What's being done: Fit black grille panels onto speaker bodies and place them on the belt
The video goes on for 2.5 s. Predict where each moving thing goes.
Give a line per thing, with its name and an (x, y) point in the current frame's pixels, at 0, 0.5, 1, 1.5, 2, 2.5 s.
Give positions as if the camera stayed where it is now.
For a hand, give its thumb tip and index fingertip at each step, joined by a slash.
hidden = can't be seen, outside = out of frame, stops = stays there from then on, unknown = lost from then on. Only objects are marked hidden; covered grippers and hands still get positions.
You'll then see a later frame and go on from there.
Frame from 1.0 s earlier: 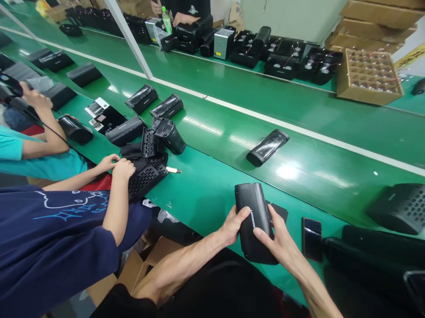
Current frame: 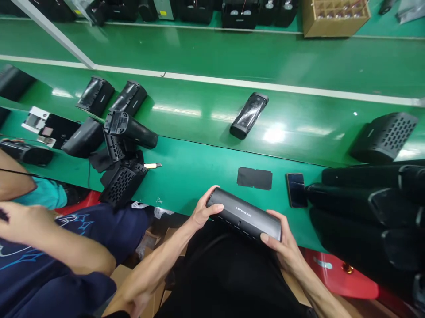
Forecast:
black speaker body: (244, 218) (259, 191) (254, 228) (255, 232) (253, 235) (255, 228)
left hand: (221, 206)/(219, 187) (226, 195)/(241, 197) (230, 230)/(228, 202) (229, 232)/(229, 204) (223, 237)/(225, 205) (226, 232)/(227, 198)
right hand: (265, 232)/(268, 212) (243, 216)/(260, 182) (270, 245)/(271, 205) (277, 251)/(281, 226) (282, 257)/(282, 223) (277, 247)/(282, 215)

